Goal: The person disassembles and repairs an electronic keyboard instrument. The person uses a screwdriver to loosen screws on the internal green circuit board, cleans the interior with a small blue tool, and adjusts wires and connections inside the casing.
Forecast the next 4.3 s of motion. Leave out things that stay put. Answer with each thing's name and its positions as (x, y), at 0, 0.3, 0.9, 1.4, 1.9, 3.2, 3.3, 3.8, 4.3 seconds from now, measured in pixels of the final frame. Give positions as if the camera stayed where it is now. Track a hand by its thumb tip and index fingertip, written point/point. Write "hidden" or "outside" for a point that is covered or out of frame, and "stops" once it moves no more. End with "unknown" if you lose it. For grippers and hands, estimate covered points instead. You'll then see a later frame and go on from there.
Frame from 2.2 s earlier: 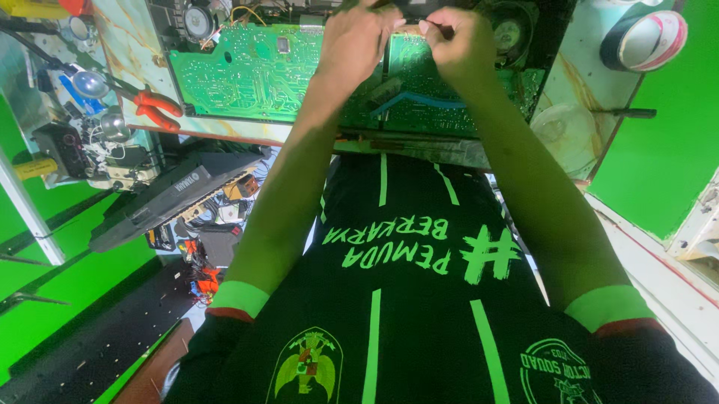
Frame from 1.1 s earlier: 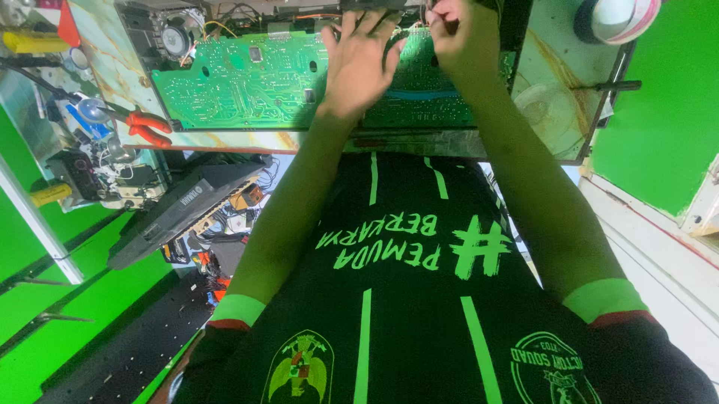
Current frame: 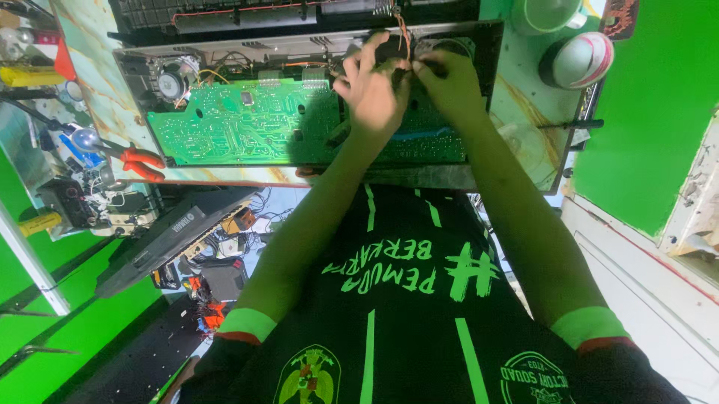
orange and red wire bundle: (407, 54) (411, 55) (413, 52) (411, 49) (410, 43) (413, 35) (412, 33) (418, 43) (410, 36)
left hand: (409, 76)/(404, 69) (406, 92)/(405, 79) (415, 77)/(406, 72) (411, 74)/(407, 66) (408, 70)/(404, 66) (416, 57)/(407, 49) (417, 60)/(411, 47) (418, 50)/(414, 44) (414, 40)/(408, 36)
right hand: (416, 67)/(419, 63) (408, 69)/(413, 66) (424, 54)/(425, 57) (408, 54)/(417, 53) (417, 42)/(421, 49) (420, 28)/(420, 34) (419, 29)/(422, 34) (423, 22)/(424, 27) (416, 14)/(420, 10)

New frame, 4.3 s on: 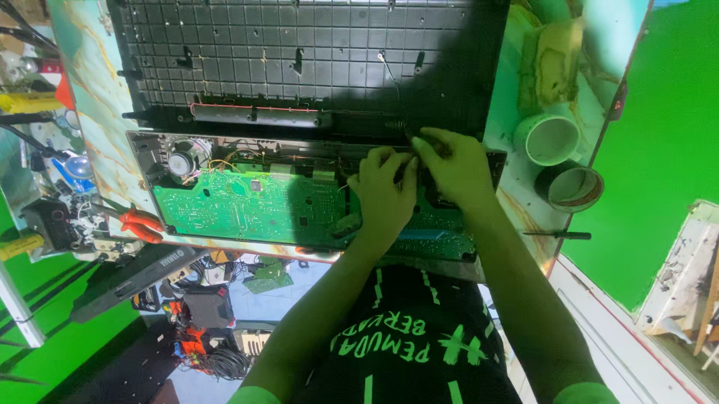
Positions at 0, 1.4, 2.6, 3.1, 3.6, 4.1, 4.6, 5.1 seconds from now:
orange and red wire bundle: (411, 144) (409, 155) (412, 180) stops
small scrap of tape: hidden hidden (412, 226) (423, 285) (444, 329) (478, 352) (521, 320) (521, 321)
left hand: (415, 163)/(410, 157) (410, 165)/(406, 160) (406, 234)/(406, 220) (413, 302)/(419, 287) (437, 350)/(447, 340) (475, 355)/(476, 343) (509, 337)/(512, 326) (510, 330)/(504, 326)
right hand: (419, 142)/(422, 133) (409, 149)/(412, 146) (415, 233)/(412, 225) (430, 288)/(425, 272) (446, 325)/(445, 315) (486, 365)/(487, 352) (535, 315)/(535, 302) (530, 327)/(527, 320)

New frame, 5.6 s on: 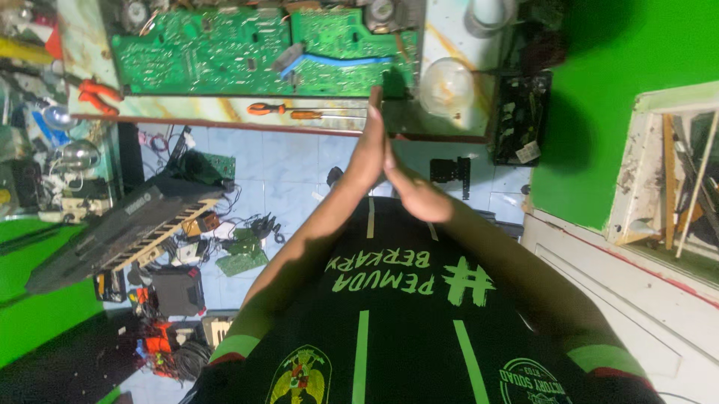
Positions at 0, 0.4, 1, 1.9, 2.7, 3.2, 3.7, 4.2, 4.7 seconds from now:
blue cleaning brush: (331, 62) (331, 62) (331, 62) (331, 62) (331, 62) (331, 62) (331, 62) (331, 62) (340, 48)
orange and red wire bundle: outside outside outside (340, 5) (343, 13) (332, 5) (327, 1) outside outside
left hand: (378, 119)/(380, 101) (339, 134)/(326, 99) (308, 128)/(312, 96) (315, 9)/outside (313, 10)/(330, 8) (309, 8)/(319, 5) outside (327, 82)/(320, 44) (313, 64)/(313, 38)
right hand: (398, 151)/(386, 129) (338, 140)/(334, 116) (323, 136)/(328, 109) (352, 0)/outside (354, 10)/(361, 13) outside (348, 11)/outside (358, 76)/(355, 59) (352, 69)/(347, 55)

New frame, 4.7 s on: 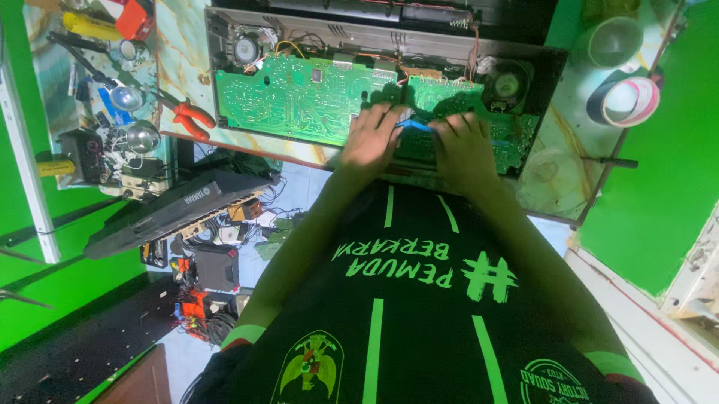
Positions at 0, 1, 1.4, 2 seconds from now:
blue cleaning brush: (431, 129) (451, 141) (422, 142) (442, 148)
left hand: (397, 131)/(402, 107) (367, 137)/(369, 121) (369, 138)/(371, 113) (368, 141)/(371, 111)
right hand: (433, 141)/(431, 127) (447, 144)/(449, 122) (434, 155)/(434, 146) (444, 173)/(448, 152)

